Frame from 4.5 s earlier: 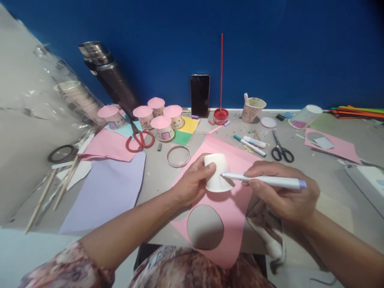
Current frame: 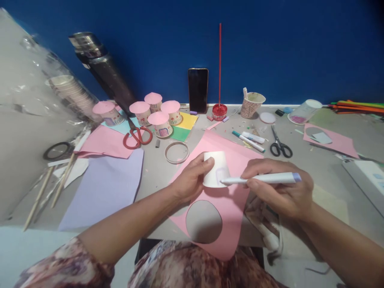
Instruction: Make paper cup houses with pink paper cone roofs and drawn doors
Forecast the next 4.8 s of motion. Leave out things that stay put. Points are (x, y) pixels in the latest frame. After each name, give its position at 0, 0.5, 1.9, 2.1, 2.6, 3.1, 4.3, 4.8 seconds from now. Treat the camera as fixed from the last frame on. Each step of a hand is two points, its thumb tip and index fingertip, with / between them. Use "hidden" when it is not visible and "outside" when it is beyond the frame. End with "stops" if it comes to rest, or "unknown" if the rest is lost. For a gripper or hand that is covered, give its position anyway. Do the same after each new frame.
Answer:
white marker with lavender end: (262, 179) (263, 172) (263, 170) (260, 174) (259, 174) (264, 169) stops
right hand: (246, 179)/(242, 183) (249, 173)/(246, 174) (249, 169)/(246, 171) (247, 173)/(243, 177) (247, 174)/(243, 180) (252, 169)/(248, 176) stops

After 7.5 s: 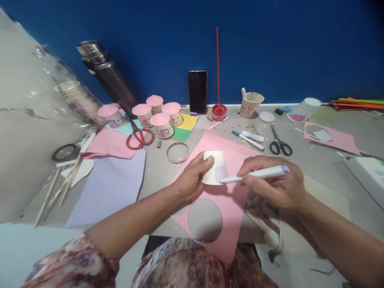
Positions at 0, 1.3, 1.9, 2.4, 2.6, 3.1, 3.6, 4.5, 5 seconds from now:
white paper cup: (214, 167) (208, 152) (207, 149) (207, 149) (207, 149) (207, 149) (207, 149) (205, 151) (205, 153)
white marker with lavender end: (255, 175) (269, 134) (272, 119) (271, 121) (262, 127) (231, 168) (225, 172) (226, 153) (222, 152)
blue marker cap: hidden (252, 172) (252, 172) (254, 168) (232, 162) (204, 158) (208, 167) (215, 149) (215, 149)
left hand: (217, 156)/(216, 161) (213, 155)/(204, 142) (246, 177)/(244, 184) (253, 173)/(251, 177) (239, 160)/(234, 159) (209, 157)/(202, 158) (212, 166)/(209, 165) (209, 159)/(204, 138) (209, 156)/(206, 140)
right hand: (243, 174)/(240, 180) (273, 129)/(257, 130) (265, 130)/(263, 121) (263, 133)/(260, 126) (261, 135)/(254, 134) (234, 171)/(224, 172) (229, 175)/(220, 174) (230, 157)/(226, 155) (224, 146)/(222, 146)

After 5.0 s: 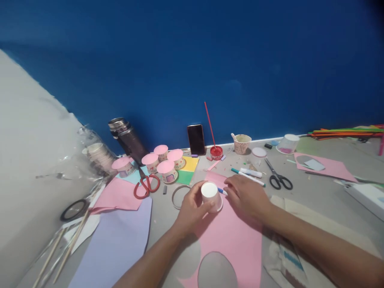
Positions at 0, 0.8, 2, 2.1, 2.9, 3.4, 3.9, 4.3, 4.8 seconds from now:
left hand: (215, 200)/(210, 183) (199, 187)/(204, 187) (202, 187)/(208, 189) (201, 188)/(209, 189) (206, 190)/(212, 192) (221, 226)/(211, 180) (220, 207)/(208, 183) (225, 206)/(210, 183) (224, 208)/(209, 183)
right hand: (228, 185)/(226, 185) (231, 196)/(231, 196) (232, 199)/(232, 198) (232, 198)/(232, 198) (223, 234)/(216, 183) (221, 216)/(216, 186) (231, 200)/(226, 191) (236, 190)/(236, 191) (234, 191)/(236, 194)

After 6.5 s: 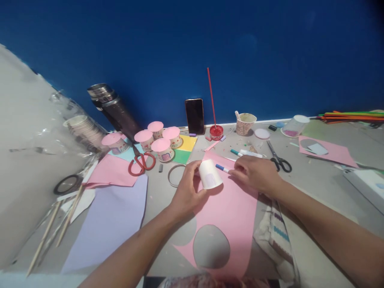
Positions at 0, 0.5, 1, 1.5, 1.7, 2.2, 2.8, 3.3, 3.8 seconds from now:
white paper cup: (210, 174) (211, 176) (208, 174) (208, 175) (209, 174) (211, 173) (217, 183) (211, 183) (211, 183)
white marker with dark blue end: hidden hidden hidden hidden (230, 164) (234, 166) (232, 165) (244, 189) (274, 145)
dark blue marker cap: hidden hidden hidden hidden (221, 162) (225, 161) (214, 162) (211, 192) (177, 178)
left hand: (215, 186)/(204, 163) (203, 184)/(207, 166) (201, 182)/(205, 164) (200, 182)/(207, 165) (201, 183)/(206, 165) (204, 181)/(209, 162) (210, 186)/(203, 163) (210, 196)/(213, 194) (174, 180)/(177, 184)
right hand: (231, 169)/(238, 172) (236, 162)/(239, 167) (230, 174)/(238, 175) (239, 160)/(240, 161) (235, 165)/(237, 163) (239, 168)/(242, 170) (235, 166)/(231, 168) (230, 190)/(223, 191) (264, 141)/(261, 144)

